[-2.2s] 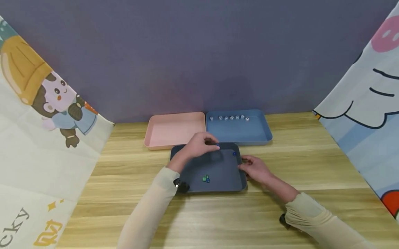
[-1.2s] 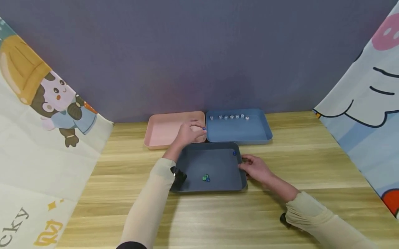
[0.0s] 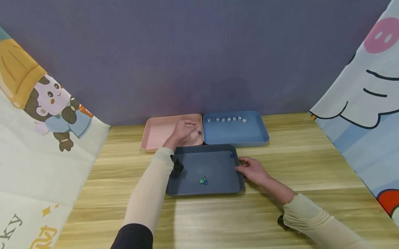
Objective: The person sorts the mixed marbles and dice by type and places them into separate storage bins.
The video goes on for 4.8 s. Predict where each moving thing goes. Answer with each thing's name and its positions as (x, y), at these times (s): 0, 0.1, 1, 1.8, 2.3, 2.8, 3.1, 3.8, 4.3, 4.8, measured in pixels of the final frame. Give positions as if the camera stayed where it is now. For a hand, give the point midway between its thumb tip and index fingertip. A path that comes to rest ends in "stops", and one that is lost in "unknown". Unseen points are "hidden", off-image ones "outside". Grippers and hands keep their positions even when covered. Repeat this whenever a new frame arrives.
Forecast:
dark blue glass marble: (232, 156) (232, 156) (232, 156) (232, 156) (232, 156) (231, 155) (233, 149) (224, 131) (210, 131) (200, 132)
left hand: (200, 126) (199, 126) (210, 133) (234, 152) (235, 157) (234, 161) (237, 154) (226, 135) (210, 135) (202, 134)
right hand: (239, 164) (239, 164) (239, 164) (239, 164) (239, 163) (238, 163) (241, 156) (243, 143) (243, 148) (241, 158)

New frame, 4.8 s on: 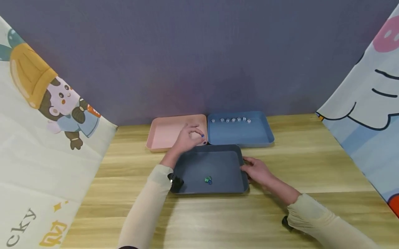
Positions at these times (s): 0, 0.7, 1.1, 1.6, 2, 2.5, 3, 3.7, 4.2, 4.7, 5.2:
dark blue glass marble: (203, 136) (203, 121) (206, 136) stops
dark teal glass marble: (209, 178) (209, 178) (209, 178) (209, 178) (209, 178) (209, 178) (209, 178) (209, 178) (213, 176) (216, 171) (218, 158)
left hand: (205, 137) (205, 123) (205, 124) (205, 125) (209, 129) (216, 141) (215, 159) (214, 174) (216, 176) (218, 172) (221, 159)

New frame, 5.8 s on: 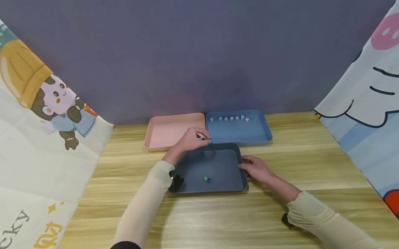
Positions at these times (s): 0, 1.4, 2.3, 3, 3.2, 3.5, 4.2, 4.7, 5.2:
dark teal glass marble: (209, 138) (197, 136) hidden hidden hidden hidden hidden hidden hidden
left hand: (212, 141) (203, 123) (206, 127) (214, 149) (213, 158) (209, 171) (204, 186) (204, 186) (206, 174)

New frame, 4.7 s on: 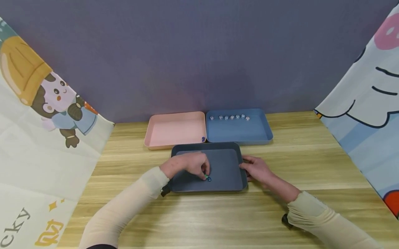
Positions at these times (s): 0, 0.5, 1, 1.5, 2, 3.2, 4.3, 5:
bright green glass marble: (206, 176) (207, 166) (203, 146) (203, 132) (201, 129) hidden hidden (202, 135)
left hand: (208, 180) (209, 169) (205, 148) (205, 133) (203, 130) (204, 126) (217, 158) (209, 179)

